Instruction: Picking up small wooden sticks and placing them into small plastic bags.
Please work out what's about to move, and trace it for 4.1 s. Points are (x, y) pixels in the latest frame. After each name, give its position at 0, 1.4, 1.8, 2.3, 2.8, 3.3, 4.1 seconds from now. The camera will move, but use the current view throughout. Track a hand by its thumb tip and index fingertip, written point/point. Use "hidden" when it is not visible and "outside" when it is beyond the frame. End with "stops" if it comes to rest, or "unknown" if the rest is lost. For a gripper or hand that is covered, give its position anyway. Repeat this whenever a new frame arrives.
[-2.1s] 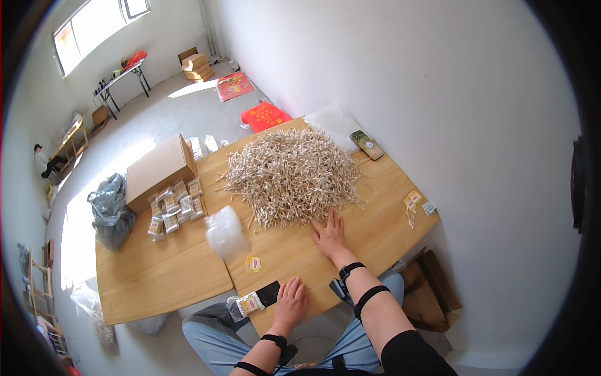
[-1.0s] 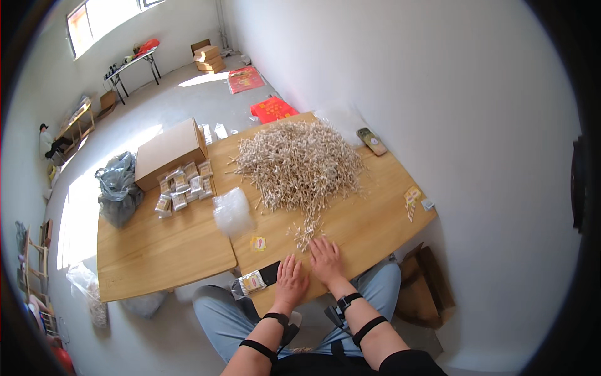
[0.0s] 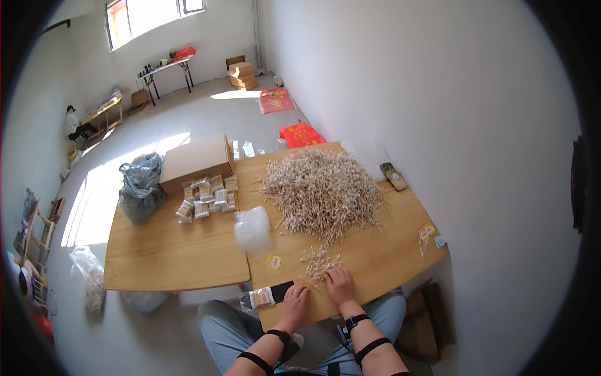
right hand: (326, 276)/(327, 270) (326, 285)/(328, 285) (326, 280)/(328, 281) (324, 287)/(323, 285) (327, 281)/(329, 279) (322, 281)/(326, 279) (334, 290)/(338, 290)

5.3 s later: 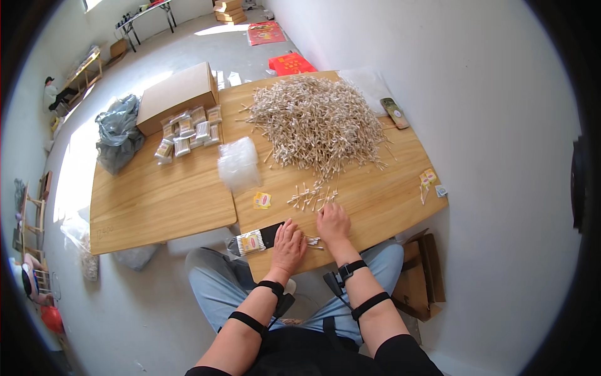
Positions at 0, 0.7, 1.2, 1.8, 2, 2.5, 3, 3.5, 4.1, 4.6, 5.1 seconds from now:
left hand: (304, 239)/(301, 231) (306, 240)/(303, 230) (308, 240)/(305, 227) (307, 241)/(308, 225) (310, 244)/(313, 232) (311, 244)/(311, 229) (308, 241)/(304, 229) (283, 218)/(286, 215) (321, 362)/(339, 364) (372, 262)/(389, 263) (346, 244)/(365, 246)
right hand: (319, 212)/(324, 210) (323, 222)/(329, 223) (323, 213)/(329, 212) (321, 226)/(325, 227) (330, 220)/(335, 220) (326, 228)/(331, 227) (336, 213)/(340, 213) (339, 226)/(343, 227) stops

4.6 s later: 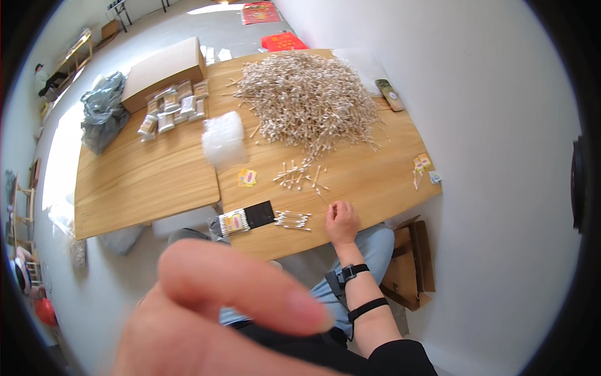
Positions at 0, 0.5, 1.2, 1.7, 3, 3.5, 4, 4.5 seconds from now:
left hand: (388, 248)/(413, 249) (348, 217)/(380, 221) (268, 337)/(292, 354) (315, 216)/(349, 240) (283, 371)/outside (253, 292)/(269, 322) (281, 214)/(283, 199) (287, 224)/(287, 205)
right hand: (331, 207)/(335, 209) (332, 207)/(336, 208) (336, 208)/(340, 209) (332, 207)/(336, 208) (333, 207)/(337, 207) (334, 206)/(337, 207) (312, 209)/(316, 204) (296, 232)/(311, 205)

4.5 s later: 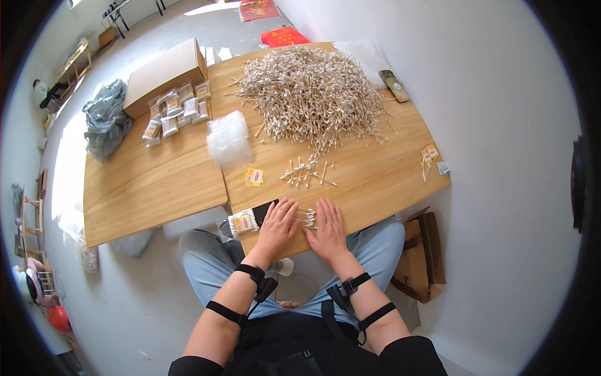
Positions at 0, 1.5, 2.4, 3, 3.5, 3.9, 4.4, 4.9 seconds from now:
right hand: (306, 230)/(320, 202) (300, 227)/(303, 202) (316, 220)/(311, 219) (318, 219)/(312, 214) (315, 217)/(310, 211) (314, 217)/(310, 210) (313, 217)/(309, 207) (305, 221)/(306, 200)

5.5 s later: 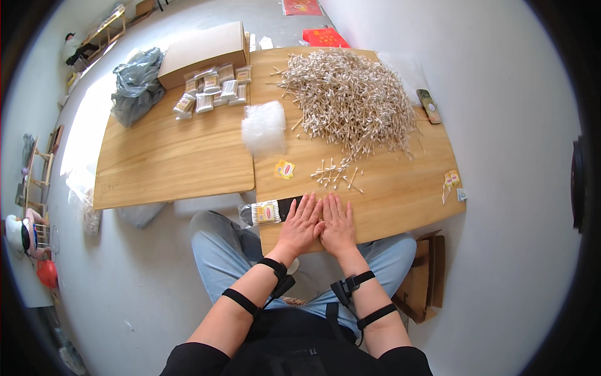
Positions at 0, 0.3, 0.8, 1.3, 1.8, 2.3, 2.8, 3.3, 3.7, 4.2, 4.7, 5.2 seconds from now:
aligned row of cotton swabs: (320, 211) (314, 210) (293, 211) (281, 212) (284, 210) (280, 212) (275, 212) hidden hidden hidden hidden hidden
left hand: (322, 222)/(318, 200) (264, 208)/(260, 196) (251, 202)/(248, 203) (252, 204)/(252, 203) (245, 200)/(248, 209) (249, 202)/(256, 213) (246, 202)/(253, 212) (248, 204)/(256, 212) (237, 207)/(236, 208) (309, 220)/(311, 207) (316, 221)/(316, 203) (315, 224)/(318, 215)
right hand: (320, 222)/(326, 198) (318, 220)/(325, 198) (302, 219)/(304, 196) (286, 221)/(287, 198) (293, 225)/(301, 194) (278, 231)/(288, 200) (276, 234)/(286, 202) (277, 232)/(289, 202) (311, 206)/(323, 183) (355, 185)/(354, 177) (328, 209)/(329, 204) (341, 198)/(342, 196)

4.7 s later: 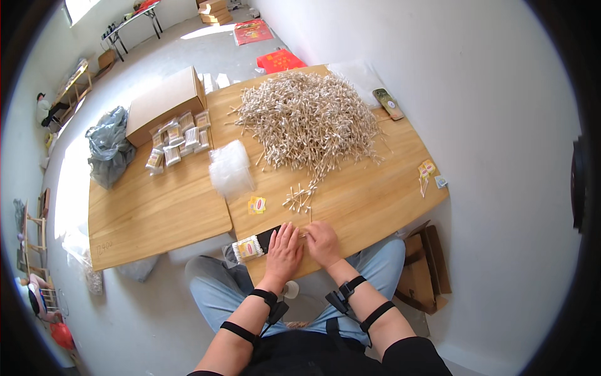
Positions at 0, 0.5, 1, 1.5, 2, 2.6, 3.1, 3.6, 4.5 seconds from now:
left hand: (300, 246)/(296, 229) (300, 248)/(301, 240) (303, 248)/(300, 237) (302, 247)/(299, 240) (301, 247)/(297, 237) (303, 246)/(298, 229) (302, 246)/(297, 230) (303, 246)/(298, 236) (303, 245)/(298, 235)
right hand: (310, 231)/(308, 227) (320, 218)/(320, 216) (318, 206)/(315, 199) (315, 206)/(315, 199) (313, 207)/(314, 203) (302, 213)/(308, 209) (311, 226)/(312, 223) (314, 207)/(316, 204) (334, 209)/(337, 210)

